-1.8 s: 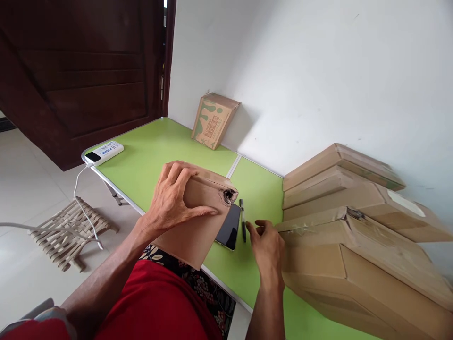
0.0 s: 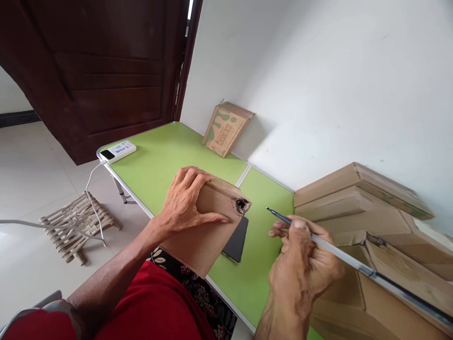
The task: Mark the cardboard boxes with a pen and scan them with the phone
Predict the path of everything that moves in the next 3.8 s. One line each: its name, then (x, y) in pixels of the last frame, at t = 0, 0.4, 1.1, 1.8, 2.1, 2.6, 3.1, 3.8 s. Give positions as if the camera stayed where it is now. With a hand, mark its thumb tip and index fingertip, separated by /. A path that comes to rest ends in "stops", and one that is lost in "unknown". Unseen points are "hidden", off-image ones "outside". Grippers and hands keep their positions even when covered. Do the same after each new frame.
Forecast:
black and clear pen: (354, 263) (272, 233) (266, 240) stops
black smartphone: (237, 240) (237, 240) (239, 235) (284, 258) (252, 237) (249, 237) (273, 256) (243, 247)
left hand: (230, 221)/(214, 181) (231, 222)/(215, 181) (227, 215)/(214, 181) (229, 214)/(214, 181) (225, 208)/(213, 182) (225, 208)/(214, 182) (229, 215)/(215, 179) (227, 210)/(215, 179)
right hand: (294, 218)/(286, 220) (266, 240)/(264, 245) (223, 233)/(241, 241) (256, 261)/(258, 241) (223, 246)/(230, 220) (226, 248)/(232, 223) (265, 253)/(260, 240) (245, 243)/(245, 251)

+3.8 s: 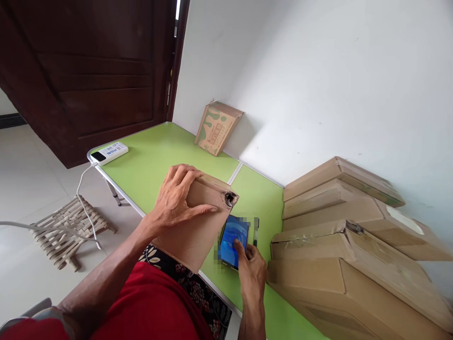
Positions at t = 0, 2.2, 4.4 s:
plain cardboard box with a marked corner hole: (195, 219) (208, 146) (209, 139)
small brown box with printed text and a round hole: (343, 300) hidden (295, 273)
left hand: (217, 207)/(204, 177) (209, 164)/(182, 143) (219, 209)/(219, 248)
right hand: (236, 238)/(237, 247) (207, 174)/(212, 170) unknown

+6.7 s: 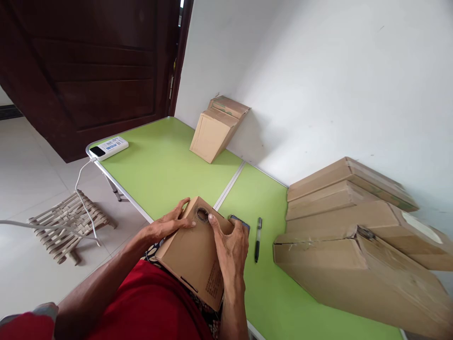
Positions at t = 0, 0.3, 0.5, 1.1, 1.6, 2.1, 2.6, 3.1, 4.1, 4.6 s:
small brown box with printed text and a round hole: (197, 253) (200, 245) (200, 245) (195, 243) (197, 241) (199, 243) (196, 243) (201, 241) (199, 239) (190, 236)
black and clear pen: (258, 239) (258, 239) (253, 237) (203, 234) (199, 226) (217, 231) (208, 208) (262, 252) (258, 267) (258, 267)
black smartphone: (241, 229) (241, 229) (241, 229) (241, 229) (241, 229) (241, 229) (241, 229) (241, 229) (221, 227) (209, 227)
left hand: (194, 223)/(190, 199) (191, 217)/(191, 198) (192, 218)/(192, 199) (191, 217)/(190, 197) (190, 215)/(190, 198) (191, 216)/(190, 198) (191, 217)/(190, 199) (190, 215)/(191, 199) stops
right hand: (213, 213)/(227, 217) (254, 233)/(263, 238) (257, 245)/(256, 251) (211, 207)/(211, 206) (205, 208)/(204, 206) (216, 214)/(214, 219) (206, 199)/(206, 203) (262, 258)/(265, 270) unknown

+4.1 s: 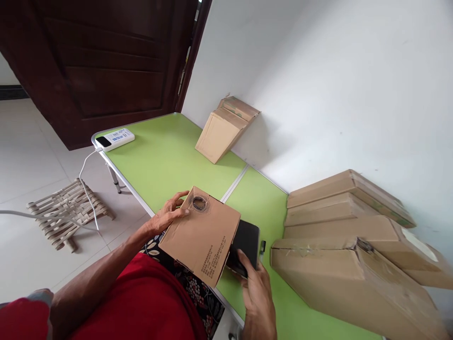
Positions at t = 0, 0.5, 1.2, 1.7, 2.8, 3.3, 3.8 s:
small brown box with printed text and a round hole: (200, 236) (192, 233) (193, 233) (192, 234) (202, 236) (201, 215) (213, 148)
black smartphone: (224, 235) (215, 227) (207, 225) (223, 230) (246, 235) (250, 233) (250, 233)
left hand: (190, 211)/(192, 193) (192, 211)/(193, 193) (191, 211)/(192, 193) (192, 210)/(193, 194) (191, 209)/(192, 194) (191, 176)/(198, 189) unknown

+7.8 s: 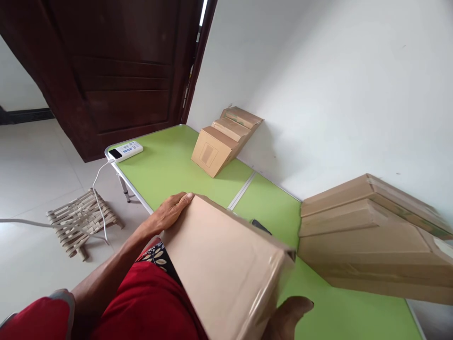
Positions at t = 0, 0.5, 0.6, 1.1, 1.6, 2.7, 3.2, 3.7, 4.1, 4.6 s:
taped cardboard box with a torn corner: (226, 264) (227, 259) (227, 261) (208, 247) (218, 234) (213, 210) (203, 217) (199, 225) (204, 212) (208, 213)
black and clear pen: (276, 281) (276, 281) (276, 281) (276, 281) (276, 281) (276, 281) (276, 281) (276, 281) (276, 281) (364, 317)
left hand: (197, 194)/(189, 211) (187, 220)/(200, 193) (191, 227)/(196, 191) (180, 279)/(205, 197) (195, 216)/(213, 178) (211, 210)/(205, 163) (221, 193)/(223, 185) (230, 208)/(222, 197) (231, 190)/(223, 187) (227, 184)/(224, 186)

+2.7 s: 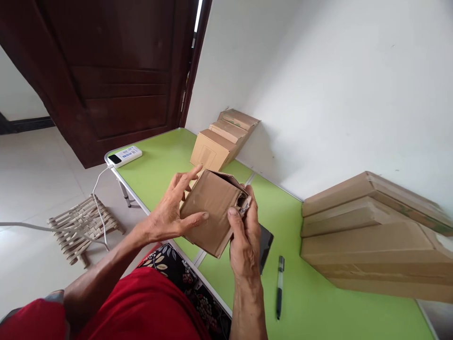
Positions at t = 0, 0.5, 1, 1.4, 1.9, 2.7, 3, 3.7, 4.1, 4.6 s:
taped cardboard box with a torn corner: (212, 212) (202, 220) (200, 229) (206, 215) stops
black and clear pen: (280, 287) (280, 287) (280, 287) (280, 287) (368, 320) (292, 246) (297, 248) hidden hidden hidden
black smartphone: (264, 247) (264, 247) (264, 247) (264, 247) (264, 247) (264, 247) (264, 247) (264, 247) (264, 247) (256, 242)
left hand: (209, 213)/(202, 166) (218, 195)/(221, 187) (227, 210)/(220, 200) (229, 192)/(221, 189) (225, 187)/(222, 189) (216, 186)/(222, 190) stops
right hand: (235, 207)/(242, 185) (228, 203)/(230, 185) (235, 205)/(233, 183) (284, 271)/(289, 276) (303, 277)/(309, 280) (247, 204)/(243, 202) (245, 209)/(242, 208) (226, 225)/(226, 228) (229, 236)/(233, 239) (239, 242)/(261, 253)

